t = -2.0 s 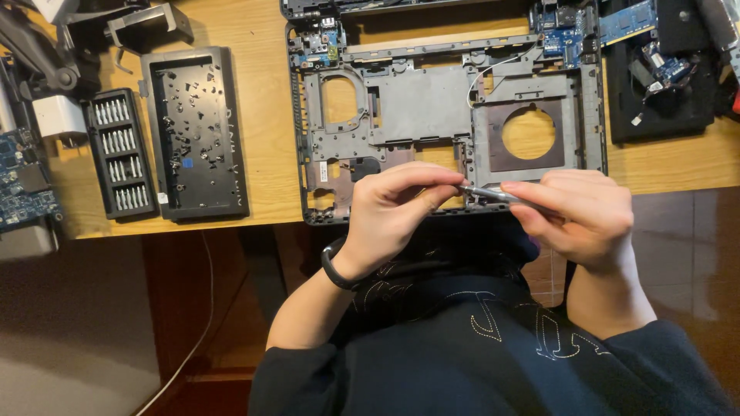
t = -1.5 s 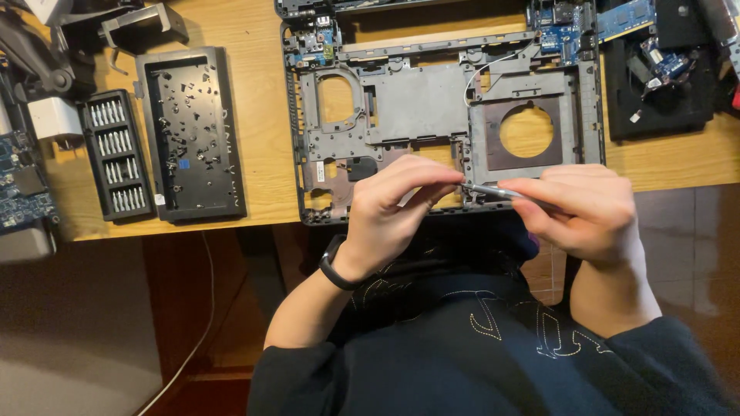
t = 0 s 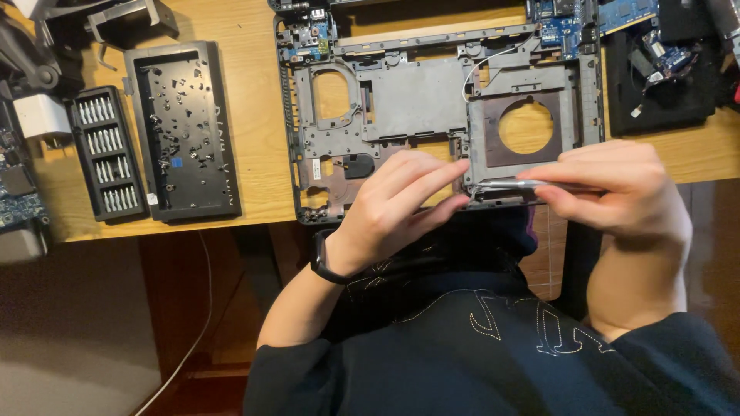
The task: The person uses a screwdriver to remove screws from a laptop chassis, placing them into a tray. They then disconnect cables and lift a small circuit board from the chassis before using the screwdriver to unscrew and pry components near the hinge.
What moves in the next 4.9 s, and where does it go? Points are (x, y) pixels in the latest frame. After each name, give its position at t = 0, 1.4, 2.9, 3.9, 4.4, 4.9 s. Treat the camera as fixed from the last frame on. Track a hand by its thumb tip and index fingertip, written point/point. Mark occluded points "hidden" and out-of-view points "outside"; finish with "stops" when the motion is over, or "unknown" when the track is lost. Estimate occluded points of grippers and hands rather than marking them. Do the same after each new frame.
silver precision screwdriver: (526, 185) hidden hidden outside outside outside
left hand: (462, 198)/(465, 165) (545, 128)/(561, 52) (549, 124)/(563, 51) (557, 130)/(577, 57) stops
right hand: (544, 190)/(532, 173) (629, 6)/(629, 5) outside outside outside outside

